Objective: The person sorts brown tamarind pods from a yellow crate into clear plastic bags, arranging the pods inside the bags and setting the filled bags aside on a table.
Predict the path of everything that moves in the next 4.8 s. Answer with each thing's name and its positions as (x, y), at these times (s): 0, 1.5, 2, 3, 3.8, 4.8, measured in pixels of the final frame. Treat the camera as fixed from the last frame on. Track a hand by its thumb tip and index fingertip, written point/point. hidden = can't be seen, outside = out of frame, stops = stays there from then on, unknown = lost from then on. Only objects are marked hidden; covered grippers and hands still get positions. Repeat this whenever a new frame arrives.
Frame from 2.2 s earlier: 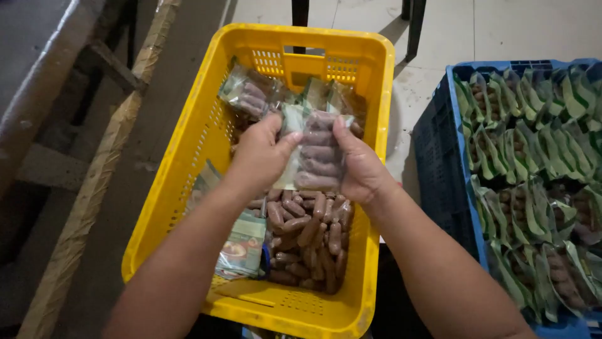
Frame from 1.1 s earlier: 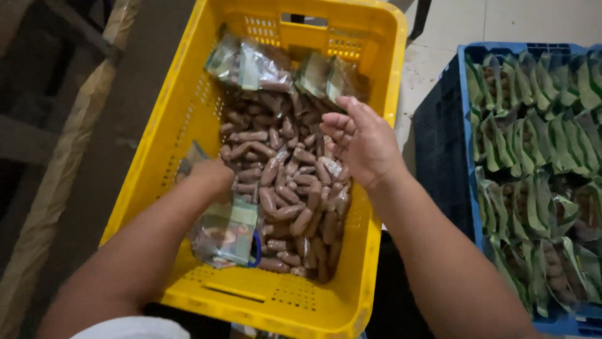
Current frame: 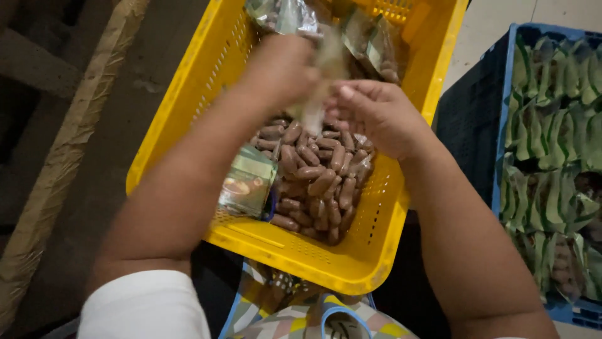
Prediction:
clear and green printed pouch: (322, 80) (376, 93) (364, 101) (370, 80) (375, 69) (380, 69)
brown sausage-shaped pod: hidden (313, 78) (346, 85) (351, 76) hidden (374, 99)
left hand: (318, 82)/(315, 88) (311, 96)/(320, 73) (358, 97)/(349, 82) (352, 79)/(338, 68) (309, 58)/(303, 66) (287, 109)/(280, 101)
right hand: (342, 93)/(327, 91) (393, 66)/(384, 59) (376, 73)/(367, 59) (371, 65)/(361, 67) (394, 50)/(378, 57) (413, 50)/(385, 49)

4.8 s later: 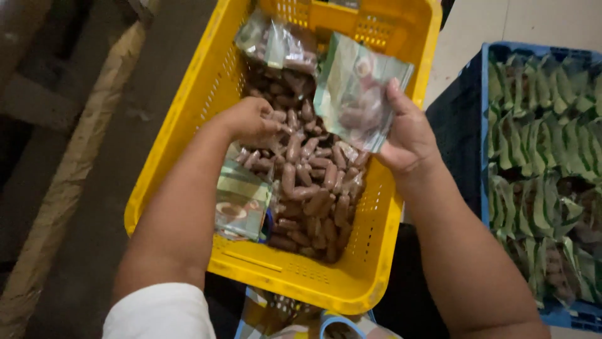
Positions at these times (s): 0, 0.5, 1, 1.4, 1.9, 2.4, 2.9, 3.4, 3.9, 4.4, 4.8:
clear and green printed pouch: (360, 92) (353, 91) (333, 107) (357, 93) (350, 88) (356, 83) (341, 99) (329, 115) (363, 90) (363, 86) (359, 81)
brown sausage-shaped pod: (357, 120) (351, 115) (332, 132) (340, 128) (348, 123) (349, 121) (343, 130) (330, 148) (359, 128) (367, 122) (356, 125)
brown sausage-shaped pod: (276, 118) (294, 88) (322, 105) (336, 106) (352, 107) (354, 103) (346, 113) (334, 132) (344, 123) (354, 113) (363, 106)
brown sausage-shaped pod: hidden hidden hidden hidden hidden (273, 92) (296, 99) (323, 112) (340, 103) (356, 95) (369, 88)
left hand: (277, 131)/(270, 123) (291, 94)/(306, 72) (331, 115)/(319, 107) (322, 100)/(313, 107) (262, 119)/(265, 119) (277, 103)/(270, 102) (296, 123)/(296, 101) (319, 131)/(315, 113) (343, 89)/(341, 97) (334, 71)/(331, 51) (320, 91)/(310, 99)
right hand: (389, 74)/(364, 74) (385, 75)/(358, 72) (349, 96)/(339, 95) (368, 85)/(351, 91) (393, 74)/(354, 72) (395, 74)/(357, 65) (381, 68)/(337, 77) (341, 103)/(332, 102) (381, 77)/(354, 71) (385, 78)/(360, 72) (411, 71)/(369, 58)

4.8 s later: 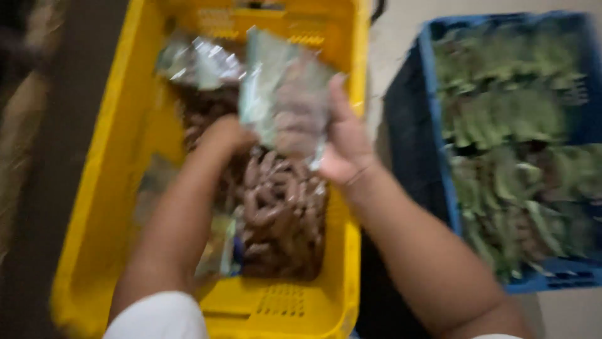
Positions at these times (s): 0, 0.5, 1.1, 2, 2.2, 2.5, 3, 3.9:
clear and green printed pouch: (287, 97) (286, 100) (279, 120) (276, 146) (290, 117) (289, 114) (306, 101) (279, 114)
brown sausage-shaped pod: (295, 143) (291, 142) (290, 158) (283, 180) (292, 162) (290, 154) (287, 154) (281, 155)
brown sausage-shaped pod: (297, 121) (297, 123) (291, 141) (287, 161) (298, 144) (296, 138) (293, 138) (288, 138)
brown sausage-shaped pod: (299, 102) (301, 103) (291, 122) (287, 144) (297, 125) (298, 118) (295, 119) (291, 120)
brown sausage-shaped pod: hidden (218, 119) (221, 128) (271, 125) (288, 102) (296, 97) stops
crumpled clear plastic casing: hidden hidden hidden hidden hidden hidden (250, 134) (193, 107)
left hand: (258, 108)/(251, 117) (219, 128)/(223, 130) (218, 154)/(210, 133) (254, 129)/(239, 140) (248, 103)/(247, 110) (253, 89)/(259, 69) (262, 100)/(257, 112) (201, 97)/(196, 73)
right hand: (338, 78)/(292, 70) (340, 75)/(295, 73) (326, 76)/(277, 95) (291, 97)/(269, 117) (309, 90)/(282, 90) (316, 92)/(286, 95) (340, 85)/(308, 77) (322, 82)/(294, 100)

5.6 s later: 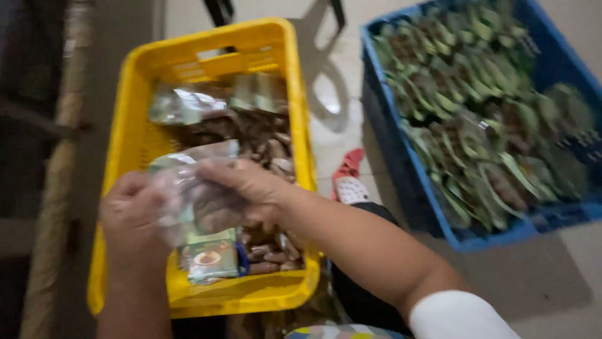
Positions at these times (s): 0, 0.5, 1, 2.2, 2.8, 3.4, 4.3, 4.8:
clear and green printed pouch: (199, 191) (241, 136) (241, 141) (243, 151) (245, 109) (196, 77) (218, 99) (218, 99)
clear and green printed pouch: hidden hidden (212, 250) (212, 250) (212, 250) (212, 250) (206, 251) (179, 233)
brown sausage-shaped pod: hidden hidden hidden (257, 186) (250, 146) hidden hidden hidden
brown sausage-shaped pod: hidden hidden hidden (253, 173) (247, 132) hidden hidden hidden
brown sausage-shaped pod: hidden hidden hidden (248, 160) (244, 117) hidden hidden hidden
brown sausage-shaped pod: hidden hidden hidden (241, 145) (241, 102) hidden hidden hidden
crumpled clear plastic casing: (169, 200) outside hidden hidden hidden hidden hidden hidden
left hand: (169, 190)/(165, 193) outside outside (198, 156)/(189, 138) (223, 96)/(229, 97) (180, 59)/(175, 65) (211, 232)/(213, 224) (184, 204)/(188, 211)
right hand: (197, 168)/(196, 178) (239, 132)/(235, 131) (249, 116)/(236, 129) (247, 119)/(232, 132) (260, 81)/(241, 88) (299, 54)/(295, 58) (256, 87)/(245, 84) (229, 129)/(222, 132)

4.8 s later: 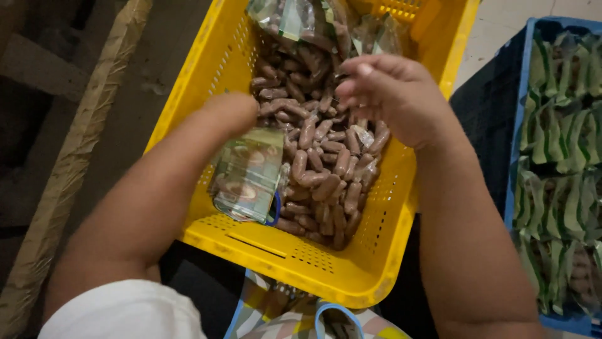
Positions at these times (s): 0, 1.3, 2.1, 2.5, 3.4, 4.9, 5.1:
clear and green printed pouch: (252, 164) (261, 117) (404, 43) (415, 63) (388, 105) (378, 55) (386, 50)
brown sausage-shaped pod: hidden hidden hidden hidden (367, 94) (364, 86) (372, 81)
left hand: (244, 124)/(244, 133) (242, 85)/(240, 96) (379, 28)/(374, 34) (333, 112)/(327, 100) (373, 105)/(368, 91) (335, 90)/(319, 96) (320, 70)/(304, 81)
right hand: (360, 70)/(345, 69) (340, 89)/(325, 90) (437, 33)/(442, 36) (427, 37)/(419, 36) (386, 52)/(379, 41) (372, 73)/(366, 66) (375, 67)/(374, 63)

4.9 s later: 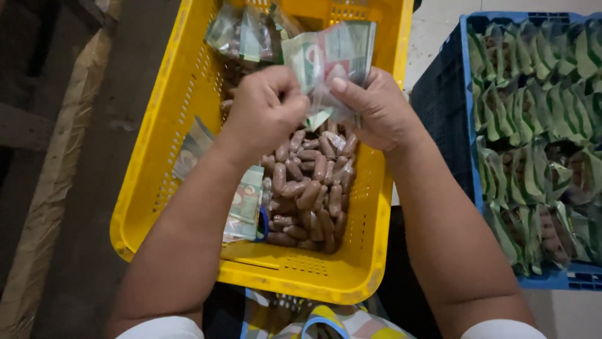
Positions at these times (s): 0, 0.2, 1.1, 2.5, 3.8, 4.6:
clear and green printed pouch: (328, 69) (327, 66) (391, 42) (415, 43) (361, 48) (343, 55)
brown sausage-shaped pod: (326, 95) (333, 90) (376, 65) (408, 65) (355, 74) (339, 87)
left hand: (301, 103)/(287, 111) (283, 87)/(270, 99) (309, 118)/(309, 114) (323, 128)/(318, 125) (237, 112)/(250, 110) (246, 40)/(238, 32)
right hand: (331, 83)/(325, 77) (333, 77)/(332, 74) (395, 60)/(384, 39) (455, 24)/(428, 6) (398, 28)/(372, 25) (375, 38)/(343, 37)

